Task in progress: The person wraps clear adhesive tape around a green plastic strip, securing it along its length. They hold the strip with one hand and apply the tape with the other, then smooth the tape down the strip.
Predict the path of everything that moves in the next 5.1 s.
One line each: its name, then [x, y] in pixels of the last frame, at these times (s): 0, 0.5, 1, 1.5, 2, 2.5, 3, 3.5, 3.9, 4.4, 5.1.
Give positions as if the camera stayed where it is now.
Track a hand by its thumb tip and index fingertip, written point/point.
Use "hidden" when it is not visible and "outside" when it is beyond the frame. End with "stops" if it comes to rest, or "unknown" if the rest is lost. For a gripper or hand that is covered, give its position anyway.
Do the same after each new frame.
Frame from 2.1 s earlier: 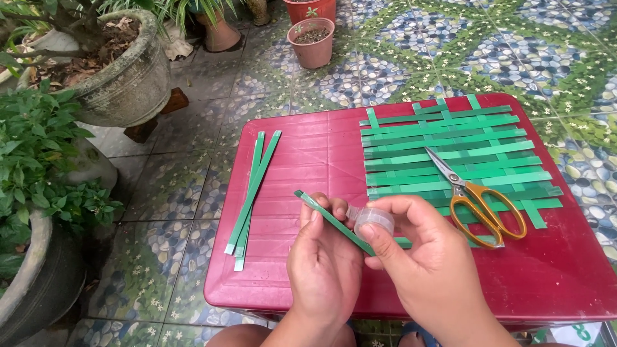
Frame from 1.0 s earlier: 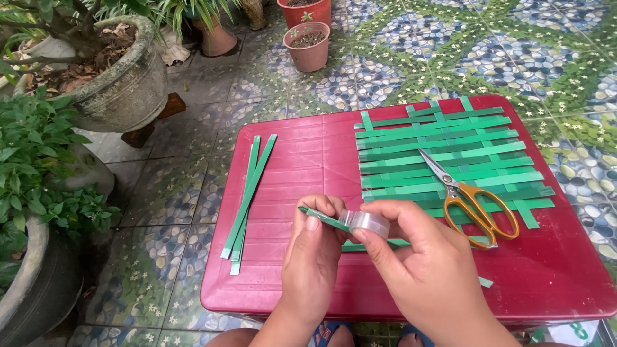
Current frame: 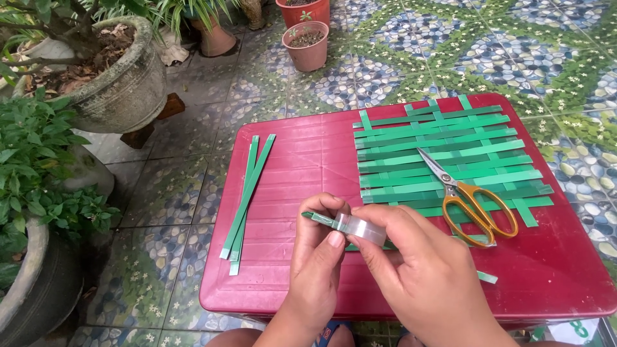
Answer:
green plastic strip: [328, 222] [327, 223] [326, 223] [325, 224] [326, 223] [326, 224] [326, 225] [319, 219] [318, 216] [352, 229] [356, 234]
left hand: [339, 235]/[338, 207] [337, 235]/[337, 214] [334, 235]/[342, 212] [328, 235]/[339, 211] [325, 231]/[340, 211] [331, 236]/[339, 216] [332, 235]/[339, 214] [335, 226]/[338, 212] [333, 217]/[339, 210] [335, 216]/[336, 219] [342, 219]/[343, 225]
right hand: [362, 239]/[359, 212] [363, 241]/[357, 215] [360, 239]/[357, 217] [358, 241]/[355, 214] [359, 241]/[357, 213] [354, 242]/[352, 214] [357, 241]/[352, 213] [354, 242]/[349, 217] [355, 237]/[352, 213] [376, 229]/[371, 208] [372, 231]/[365, 214]

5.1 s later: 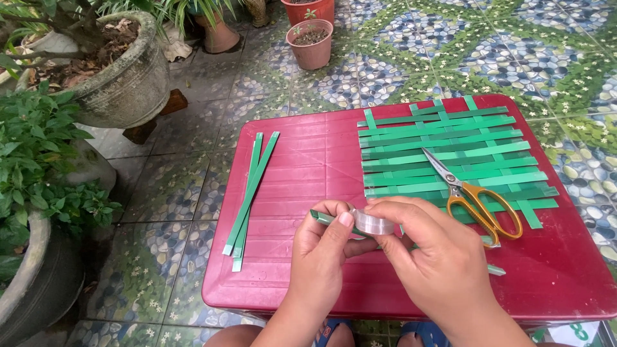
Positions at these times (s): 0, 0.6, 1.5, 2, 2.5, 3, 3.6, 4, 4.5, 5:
clear adhesive tape roll: [374, 223] [383, 214] [398, 202] [387, 208] [377, 215] [381, 211] [371, 219] stops
green plastic strip: [362, 232] [378, 231] [384, 221] [373, 219] [403, 222] [460, 207] [444, 201] stops
left hand: [348, 216]/[348, 222] [334, 209]/[337, 213] [339, 207]/[343, 198] [342, 218]/[347, 207] [335, 218]/[349, 214] [336, 215]/[352, 205] [333, 220]/[357, 206] [335, 217]/[360, 207] [342, 223]/[359, 205] [346, 221]/[360, 205]
right hand: [378, 229]/[371, 212] [391, 217]/[388, 206] [396, 209]/[399, 201] [390, 216]/[389, 209] [376, 225]/[376, 217] [384, 215]/[386, 206] [381, 221]/[373, 208] [378, 220]/[372, 209] stops

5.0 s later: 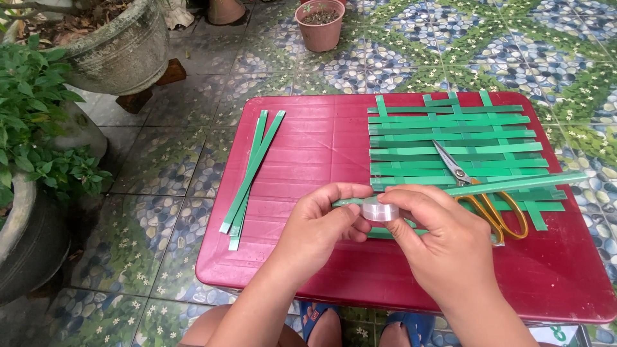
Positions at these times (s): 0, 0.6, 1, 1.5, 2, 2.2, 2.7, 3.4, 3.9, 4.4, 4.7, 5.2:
clear adhesive tape roll: [380, 209] [379, 209] [379, 209] [384, 207] [387, 205] [394, 202] [415, 195] [422, 192] [417, 193] [416, 194] [413, 199] [413, 200]
green plastic strip: [461, 191] [460, 190] [461, 191] [458, 190] [444, 185] [445, 179] [404, 186] [396, 187] [393, 187] [393, 184] [466, 177] [464, 172]
left hand: [356, 207]/[371, 193] [357, 206]/[371, 192] [355, 204]/[371, 193] [351, 204]/[368, 191] [347, 202]/[364, 190] [343, 199]/[360, 188] [336, 198]/[353, 187] [351, 201]/[345, 183] [353, 199]/[339, 195] [338, 189]/[329, 197] [335, 192]/[324, 198] [331, 192]/[328, 197]
right hand: [388, 211]/[381, 198] [388, 212]/[381, 198] [389, 211]/[382, 197] [395, 207]/[387, 196] [399, 210]/[392, 196] [408, 209]/[401, 195] [416, 199]/[420, 191] [425, 195]/[429, 185] [422, 198]/[425, 186] [420, 194]/[425, 185] [423, 202]/[420, 195] [424, 202]/[420, 198]

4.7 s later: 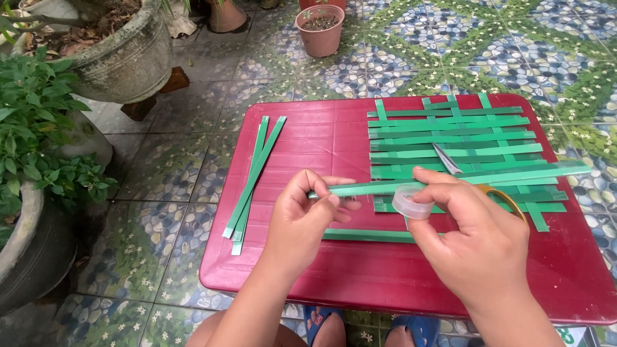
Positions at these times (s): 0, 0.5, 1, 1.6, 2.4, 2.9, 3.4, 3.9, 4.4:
clear adhesive tape roll: [412, 202] [412, 203] [407, 204] [408, 205] [407, 205] [405, 206] [404, 207] [403, 208] [399, 210]
left hand: [335, 196]/[324, 202] [331, 197]/[328, 201] [332, 193]/[325, 201] [333, 198]/[322, 201] [332, 197]/[327, 196] [334, 198]/[323, 203] [328, 204]/[321, 203] [327, 208]/[320, 205] [324, 211]/[317, 204]
right hand: [422, 205]/[418, 198] [422, 205]/[418, 201] [421, 205]/[412, 201] [424, 207]/[413, 201] [423, 206]/[411, 202] [419, 205]/[409, 202] [419, 208]/[408, 205] [418, 208]/[409, 205] [414, 208]/[404, 205]

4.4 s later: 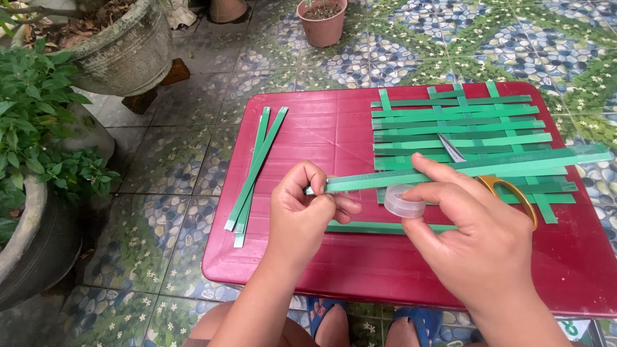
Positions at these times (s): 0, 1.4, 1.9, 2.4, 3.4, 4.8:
clear adhesive tape roll: [404, 201] [415, 192] [416, 190] [413, 192] [395, 201] [404, 194]
green plastic strip: [459, 171] [478, 164] [480, 163] [481, 165] [471, 170] [460, 183]
left hand: [326, 203]/[319, 196] [357, 187]/[339, 191] [344, 191]/[343, 191] [349, 186]/[344, 187] [344, 171]/[348, 174] [331, 175]/[332, 175]
right hand: [419, 199]/[409, 197] [424, 188]/[417, 187] [424, 188]/[418, 182] [424, 189]/[418, 185] [408, 204]/[402, 192] [415, 200]/[408, 185]

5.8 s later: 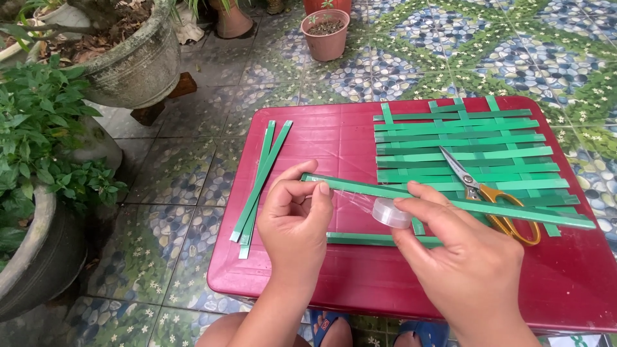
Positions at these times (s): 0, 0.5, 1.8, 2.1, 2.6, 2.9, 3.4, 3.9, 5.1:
clear adhesive tape roll: [391, 213] [397, 211] [397, 209] [392, 213] [392, 214] [395, 213] [398, 212] [398, 213] [405, 210]
green plastic strip: [455, 204] [458, 202] [464, 198] [460, 202] [459, 202] [460, 201] [465, 203] [466, 203] [392, 199]
left hand: [324, 186]/[321, 195] [328, 189]/[322, 196] [326, 187]/[325, 191] [322, 186]/[318, 192] [321, 189]/[318, 195] [325, 189]/[319, 194] [326, 188]/[322, 192] [328, 187]/[313, 183] [327, 189]/[325, 184]

